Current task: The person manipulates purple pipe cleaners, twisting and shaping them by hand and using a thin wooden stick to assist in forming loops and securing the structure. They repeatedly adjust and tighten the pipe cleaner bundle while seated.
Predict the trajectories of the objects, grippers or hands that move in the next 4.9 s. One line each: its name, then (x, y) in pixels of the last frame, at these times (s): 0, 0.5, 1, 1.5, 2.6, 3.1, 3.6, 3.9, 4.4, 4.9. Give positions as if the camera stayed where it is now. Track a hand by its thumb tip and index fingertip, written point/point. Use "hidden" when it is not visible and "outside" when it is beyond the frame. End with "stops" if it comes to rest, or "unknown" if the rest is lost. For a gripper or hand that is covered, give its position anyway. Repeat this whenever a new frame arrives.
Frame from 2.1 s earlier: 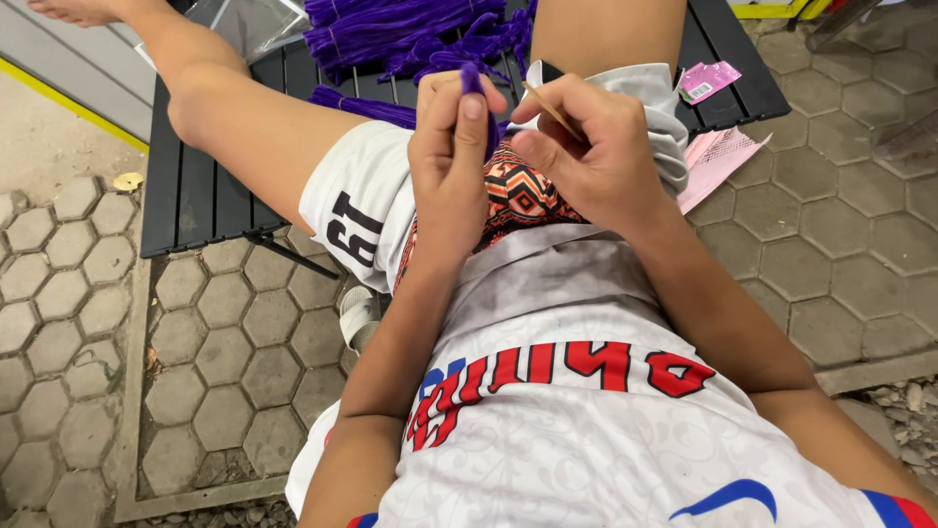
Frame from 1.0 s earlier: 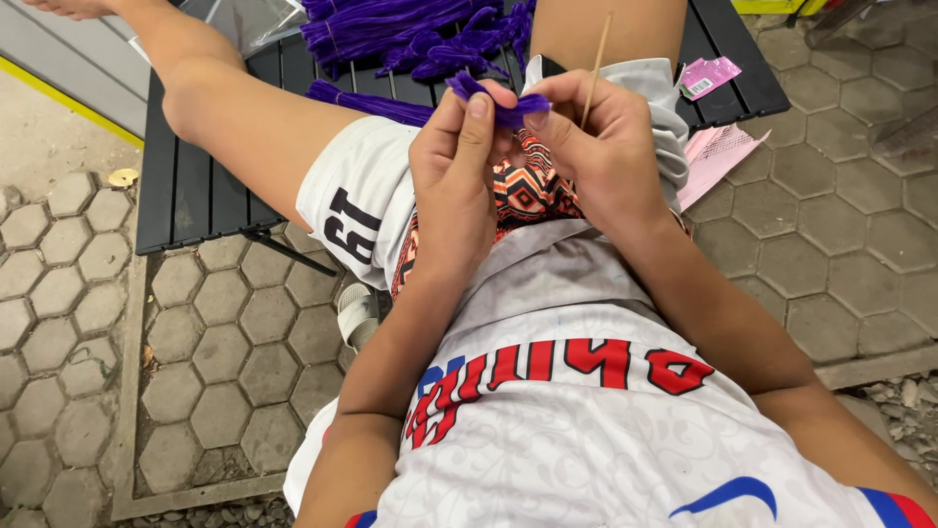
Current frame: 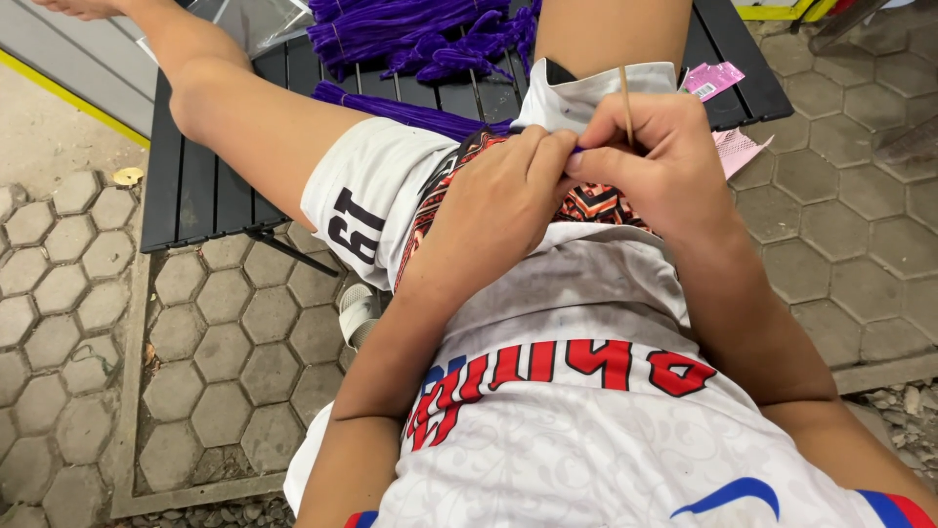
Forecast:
folded purple pipe cleaner bunch: (577, 151) (517, 109) (459, 69) (404, 31) hidden (478, 72) (476, 81) (450, 72) (467, 74) (477, 89)
thin wooden stick: (627, 110) (632, 135) (614, 222) hidden hidden (526, 71) (559, 57) (540, 95) (506, 163) (538, 108)
long purple pipe cleaner: hidden hidden hidden hidden hidden (409, 4) (511, 39) (496, 30) (450, 77) (440, 76)
tied bundle of purple pipe cleaners: (407, 113) (407, 113) (407, 113) (407, 113) (436, 80) (370, 56) stops
left hand: (573, 171)/(564, 157) (570, 202)/(558, 205) (558, 211)/(545, 234) (404, 46)/(435, 62) (443, 38)/(456, 48) (460, 34)/(465, 8) (451, 42)/(456, 19) (412, 40)/(411, 19) (435, 49)/(430, 33) (455, 54)/(450, 38)
right hand: (568, 160)/(592, 171) (582, 196)/(591, 205) (573, 186)/(600, 210) (452, 5)/(462, 54) unknown

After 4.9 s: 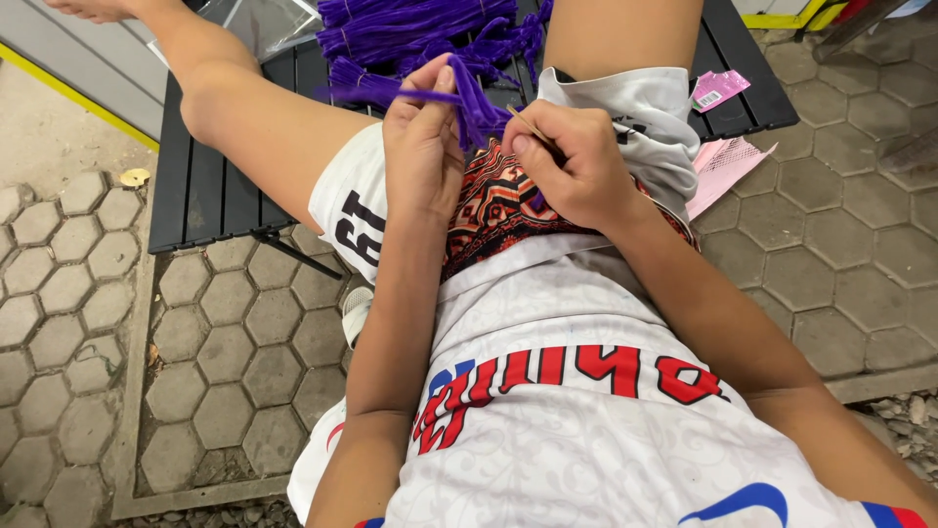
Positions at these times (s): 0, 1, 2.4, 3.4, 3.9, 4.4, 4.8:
folded purple pipe cleaner bunch: (475, 109) (531, 137) (506, 107) hidden hidden hidden hidden
thin wooden stick: (533, 131) (587, 77) (671, 46) (741, 70) (733, 66) (828, 67) (853, 70)
long purple pipe cleaner: (437, 97) (459, 150) (459, 98) (572, 173) (578, 163) (597, 132) (602, 125)
left hand: (452, 75)/(448, 58) (527, 104)/(539, 97) (486, 84)/(517, 99) (536, 175)/(541, 180) (547, 177)/(539, 182) (614, 205)/(577, 139) (605, 193)/(577, 136)
right hand: (517, 136)/(509, 152) (549, 85)/(559, 100) (616, 79)/(589, 71) (642, 83)/(630, 40) (633, 74)/(624, 73) (717, 50)/(699, 47) (746, 43)/(726, 44)

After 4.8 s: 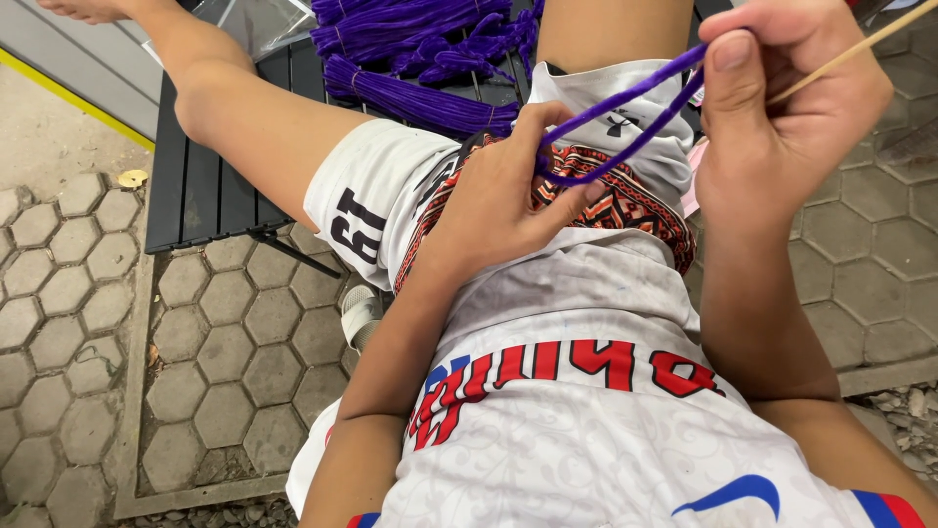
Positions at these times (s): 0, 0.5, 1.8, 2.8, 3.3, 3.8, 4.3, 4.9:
folded purple pipe cleaner bunch: hidden hidden hidden (478, 179) (517, 187) (507, 195) (499, 203) (484, 185)
thin wooden stick: (843, 57) hidden (561, 271) (559, 252) (564, 261) (580, 243) (596, 225) (615, 190)
long purple pipe cleaner: (594, 117) (728, 84) (617, 104) (612, 74) (606, 100) (569, 136) (538, 166) (570, 144)
left hand: (598, 186)/(570, 129) (610, 176)/(588, 184) (544, 215)/(542, 226) (534, 173)/(532, 173) (529, 160)/(536, 166) (517, 148)/(532, 145) (523, 161)/(554, 195) (505, 153)/(538, 138)
right hand: (735, 31)/(716, 33) outside/(871, 98) (566, 204)/(590, 203) (562, 156)/(578, 169) (555, 173)/(549, 173) (555, 143)/(561, 163) (554, 156)/(549, 154) (557, 143)/(567, 138)

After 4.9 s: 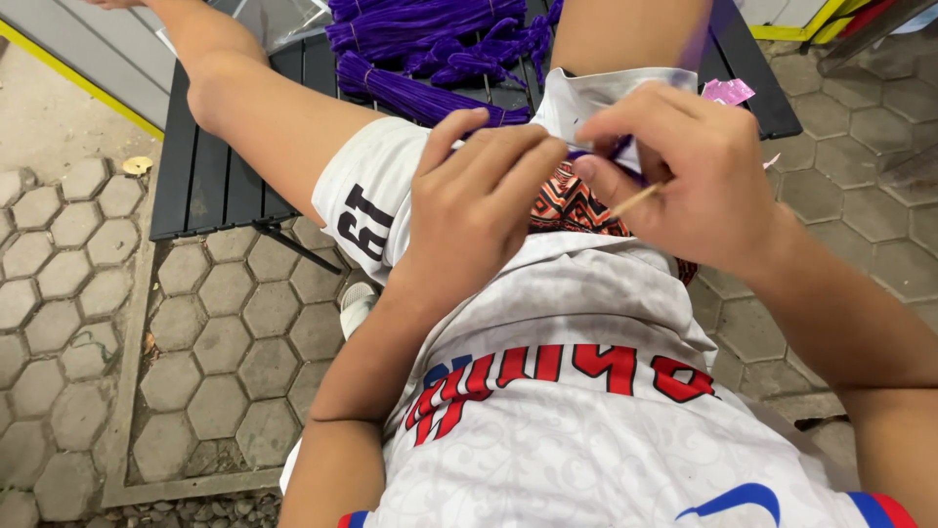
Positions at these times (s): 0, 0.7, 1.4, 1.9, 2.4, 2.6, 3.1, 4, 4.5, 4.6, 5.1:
folded purple pipe cleaner bunch: (506, 191) (490, 169) (488, 187) (431, 148) (463, 181) (464, 180) (467, 181) (475, 186) (479, 211) (488, 211) (531, 213)
thin wooden stick: (635, 201) (663, 172) (722, 142) (663, 115) (619, 94) (654, 91) hidden hidden hidden hidden hidden
long purple pipe cleaner: (594, 154) (598, 116) (559, 123) (434, 63) (503, 125) (511, 120) (524, 163) (564, 141) (558, 165) (583, 183) (676, 184)
left hand: (530, 160)/(563, 147) (529, 150)/(534, 148) (508, 140)/(496, 142) (410, 85)/(408, 100) (478, 124)/(473, 134) (482, 119)/(474, 136) (485, 125)/(480, 130) (516, 155)/(522, 162) (535, 189)/(537, 195) (561, 190)/(559, 197) (579, 204)/(573, 205)
right hand: (579, 152)/(589, 148) (645, 99)/(681, 51) (644, 101)/(682, 22) (569, 159)/(545, 164) (634, 110)/(596, 126) (677, 100)/(613, 132) (612, 230)/(622, 255) (726, 123)/(692, 163) (720, 213)/(726, 247) (639, 295)/(669, 310) (621, 221)/(641, 240)

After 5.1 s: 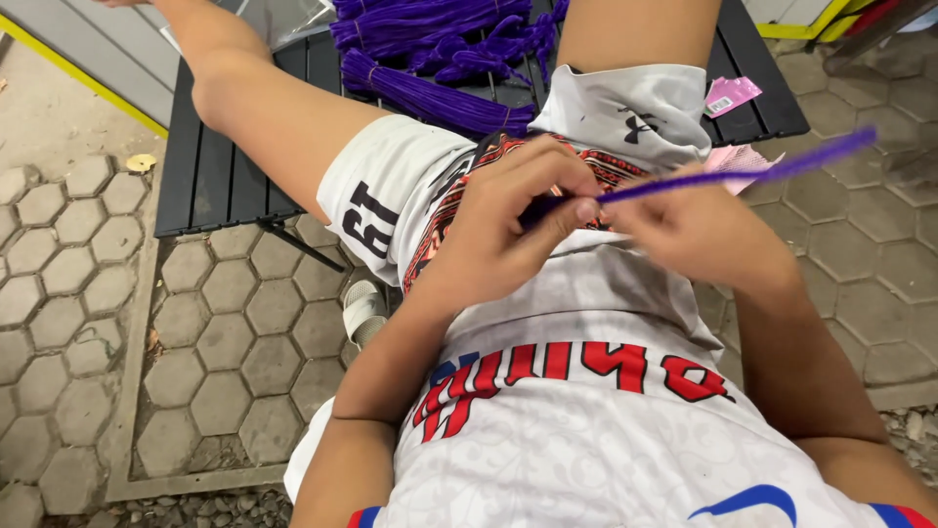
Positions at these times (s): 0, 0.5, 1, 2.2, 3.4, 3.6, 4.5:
folded purple pipe cleaner bunch: (542, 210) (542, 199) (542, 188) (563, 183) hidden hidden (577, 179)
thin wooden stick: hidden hidden (647, 123) hidden (620, 249) (607, 234) (558, 181)
long purple pipe cleaner: (689, 180) (675, 145) (645, 133) (580, 148) (556, 145) (524, 121) (617, 123)
left hand: (591, 200)/(584, 201) (575, 180)/(578, 172) (586, 166)/(588, 159) (582, 176)/(596, 168) (565, 152)/(575, 156) (535, 138)/(549, 137) (557, 150)/(548, 85)
right hand: (630, 218)/(651, 237) (644, 169)/(668, 211) (686, 161)/(692, 214) (627, 214)/(636, 251) (605, 217)/(600, 250) (595, 189)/(588, 223) (639, 164)/(615, 148)

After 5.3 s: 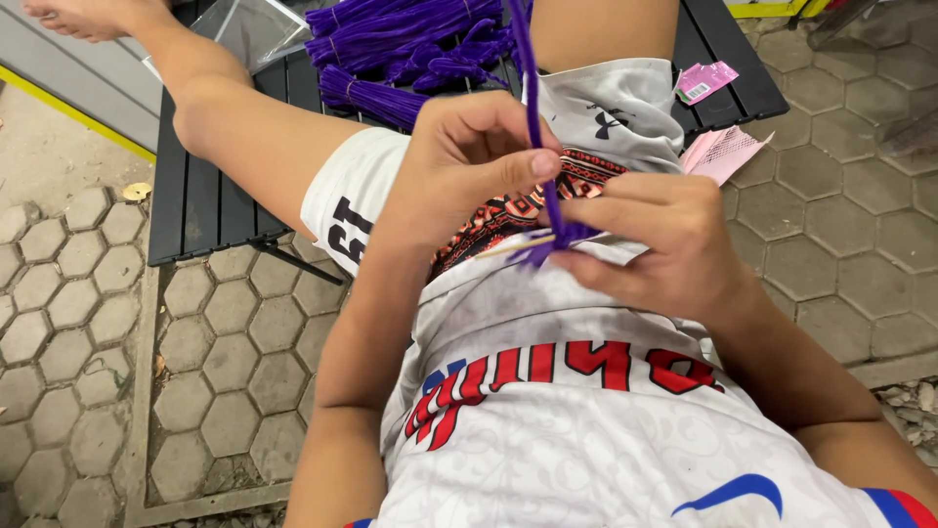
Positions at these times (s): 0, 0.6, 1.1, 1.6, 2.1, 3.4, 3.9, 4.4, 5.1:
folded purple pipe cleaner bunch: (551, 242) (555, 206) (599, 167) (602, 194) (616, 235) (619, 182) (614, 188) (636, 202) (621, 229)
thin wooden stick: (531, 243) (552, 202) (569, 169) (565, 211) (561, 254) (565, 159) (556, 154) (576, 153) (594, 158)
long purple pipe cleaner: (542, 161) (544, 254) (578, 195) (582, 200) (580, 239) (592, 154) (584, 155) (608, 154) (619, 164)
left hand: (558, 165)/(550, 156) (562, 261)/(570, 254) (564, 248)/(578, 240) (554, 237)/(560, 229) (552, 197)/(554, 188) (575, 199)/(565, 190) (564, 191)/(549, 198) (581, 190)/(572, 199) (587, 205)/(586, 201)
right hand: (555, 246)/(559, 210) (570, 209)/(564, 196) (593, 166)/(596, 155) (609, 183)/(603, 179) (613, 227)/(612, 212) (623, 158)/(641, 159) (619, 163)/(638, 164) (646, 163)/(655, 171) (651, 187)/(630, 173)

